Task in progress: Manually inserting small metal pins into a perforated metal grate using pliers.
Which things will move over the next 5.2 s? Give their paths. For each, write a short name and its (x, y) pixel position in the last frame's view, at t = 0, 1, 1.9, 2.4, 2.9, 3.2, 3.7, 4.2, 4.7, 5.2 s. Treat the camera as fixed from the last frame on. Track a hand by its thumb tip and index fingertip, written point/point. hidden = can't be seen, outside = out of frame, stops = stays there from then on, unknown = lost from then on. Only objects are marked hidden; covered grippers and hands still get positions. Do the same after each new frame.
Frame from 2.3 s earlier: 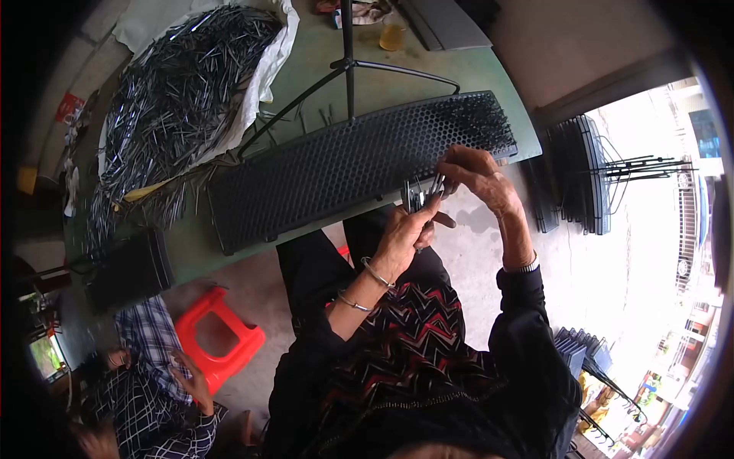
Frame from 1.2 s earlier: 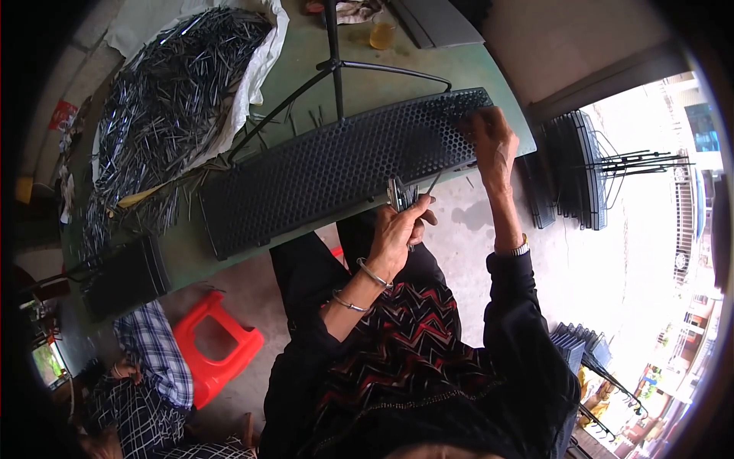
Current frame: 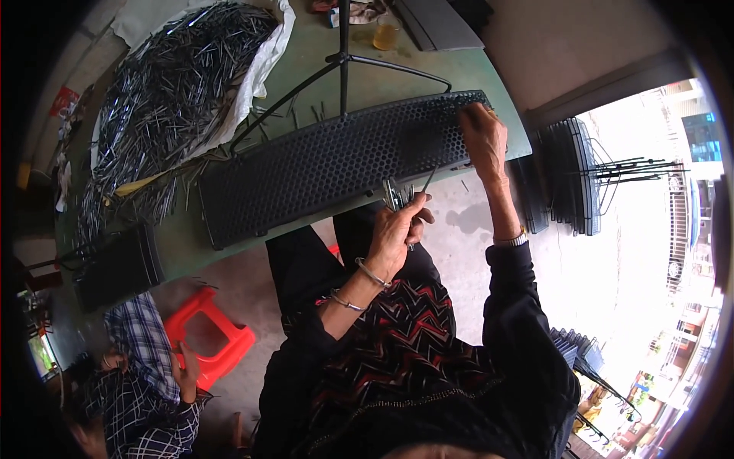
bunch of metal pins: (398, 196) (393, 187) (400, 188) (401, 185) (402, 190) (403, 191) (402, 185) (406, 195) (403, 190) (419, 197)
left hand: (423, 195)/(429, 202) (416, 186)/(424, 186) (426, 188)/(431, 190) (426, 183)/(433, 185) (415, 180)/(423, 184) (417, 179)/(425, 180) (420, 180)/(426, 184) (433, 188)/(437, 190) (419, 189)/(425, 191) (440, 198)/(446, 201)
right hand: (462, 112)/(464, 110) (481, 137)/(482, 135) (444, 159)/(446, 154) (454, 165)/(452, 167) (483, 133)/(484, 131) (485, 131)/(486, 128) (470, 133)/(471, 122) (445, 178)/(441, 177) (484, 136)/(487, 133) (449, 175)/(446, 170)

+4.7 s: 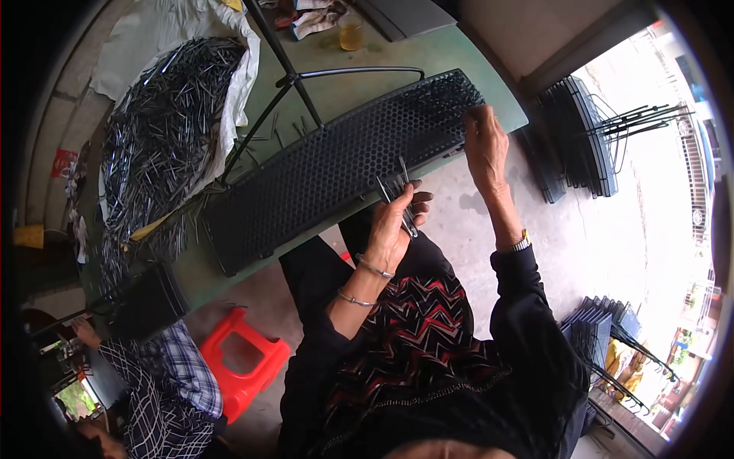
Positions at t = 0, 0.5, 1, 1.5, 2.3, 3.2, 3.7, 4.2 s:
bunch of metal pins: (396, 188) (411, 192) (400, 191) (403, 191) (393, 195) (401, 193) (396, 189) (397, 188)
left hand: (412, 184)/(419, 184) (432, 190)/(440, 191) (419, 184)/(426, 180) (425, 184)/(432, 186) (402, 178)/(412, 178) (425, 188)/(430, 194) (409, 176)/(421, 177) (408, 174)/(423, 178)
right hand: (468, 116)/(472, 111) (437, 164)/(435, 159) (480, 118)/(484, 117) (442, 159)/(445, 157) (477, 127)/(477, 124) (427, 175)/(427, 175) (433, 97)/(431, 97) (422, 88)/(424, 86)

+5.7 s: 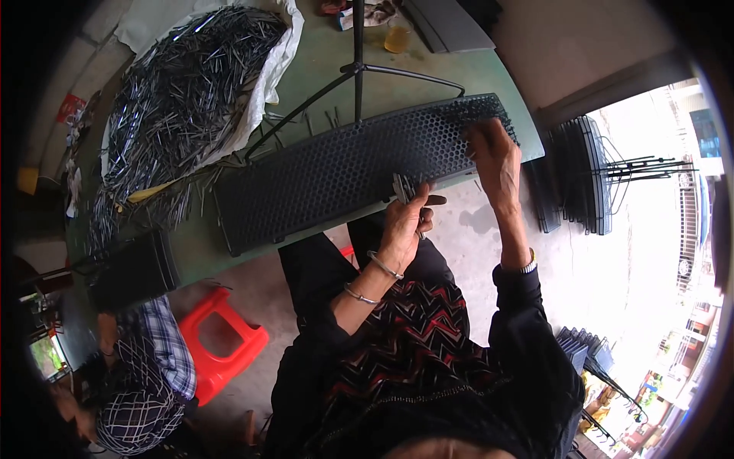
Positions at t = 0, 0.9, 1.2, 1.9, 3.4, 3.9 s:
right hand: (468, 137)/(465, 134) (442, 181)/(439, 178) (464, 155)/(462, 153) (475, 117)/(478, 111) (478, 141)/(477, 142) (480, 121)/(482, 121)

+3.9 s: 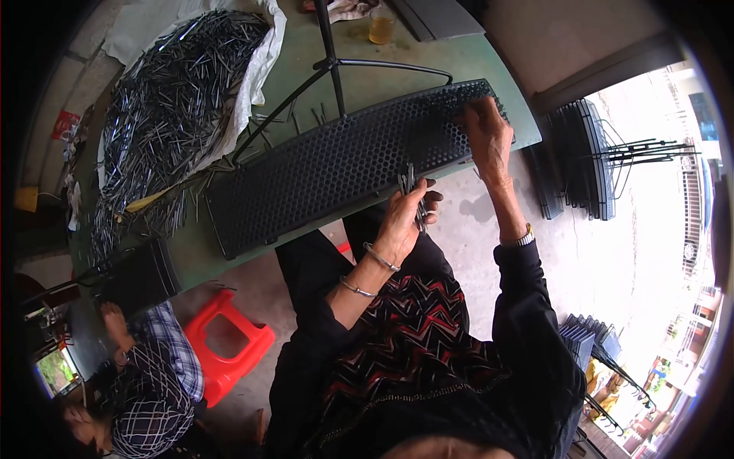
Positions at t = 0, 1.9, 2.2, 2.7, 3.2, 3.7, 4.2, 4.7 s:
bunch of metal pins: (411, 186) (414, 184) (414, 183) (416, 183) (417, 185) (428, 186) (432, 186) (434, 184)
left hand: (422, 177)/(431, 185) (431, 183)/(445, 193) (430, 182)/(446, 191) (432, 182)/(449, 190) (436, 182)/(451, 191) (445, 184)/(460, 198) (446, 184)/(457, 203) (450, 183)/(457, 204)
right hand: (470, 108)/(471, 107) (470, 110)/(472, 109) (467, 109)/(467, 109) (461, 120)/(461, 114) (455, 156)/(454, 157) (470, 120)/(473, 117) (442, 170)/(443, 166) (448, 165)/(445, 167)

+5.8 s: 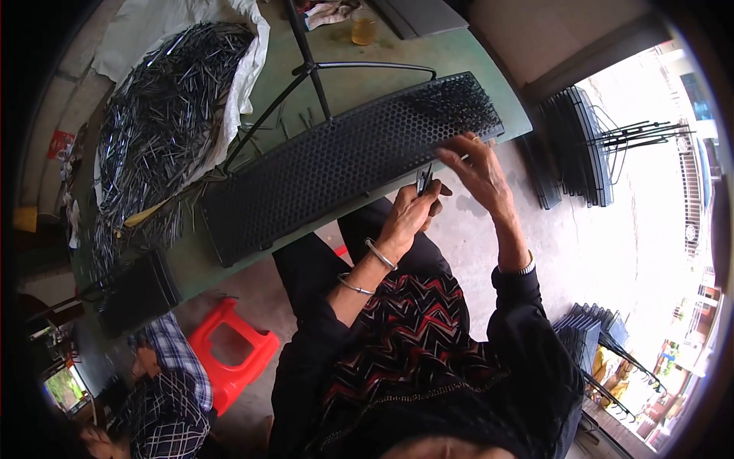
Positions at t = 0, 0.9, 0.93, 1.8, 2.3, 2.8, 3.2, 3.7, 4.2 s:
bunch of metal pins: (424, 181) (408, 179) (408, 179) (406, 182) (417, 181) (425, 190) (415, 185) (401, 182) (404, 180)
left hand: (442, 181)/(449, 199) (423, 174)/(433, 181) (424, 174)/(434, 181) (427, 174)/(439, 180) (432, 176)/(446, 186) (445, 186)/(457, 197) (433, 175)/(447, 184) (413, 172)/(425, 180) (422, 174)/(434, 183)
right hand: (442, 153)/(443, 144) (462, 112)/(467, 111) (460, 113)/(465, 111) (477, 133)/(478, 133) (468, 126)/(469, 120) (449, 179)/(445, 179) (481, 147)/(479, 143) (481, 128)/(480, 125) (473, 133)/(474, 122)

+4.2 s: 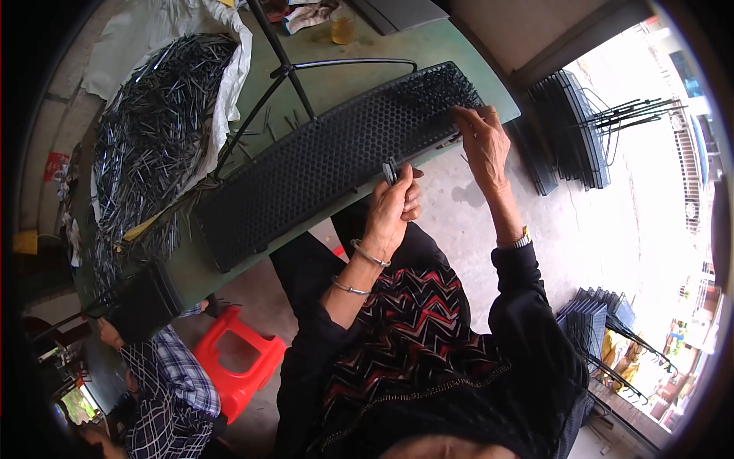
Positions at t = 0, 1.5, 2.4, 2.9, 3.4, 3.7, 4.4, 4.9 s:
bunch of metal pins: (391, 173) (395, 176) (394, 180) (399, 180) (390, 182) (392, 178) (405, 179) (407, 181)
left hand: (408, 165)/(421, 174) (413, 172)/(423, 174) (415, 174)/(423, 171) (423, 178)/(430, 174) (405, 172)/(415, 172) (409, 174)/(421, 177) (423, 174)/(439, 178) (427, 175)/(438, 184)
right hand: (457, 120)/(457, 110) (447, 105)/(450, 102) (424, 154)/(426, 153) (426, 163)/(425, 164) (462, 113)/(462, 110) (458, 115)/(457, 112) (448, 114)/(445, 109) (436, 152)/(434, 144)

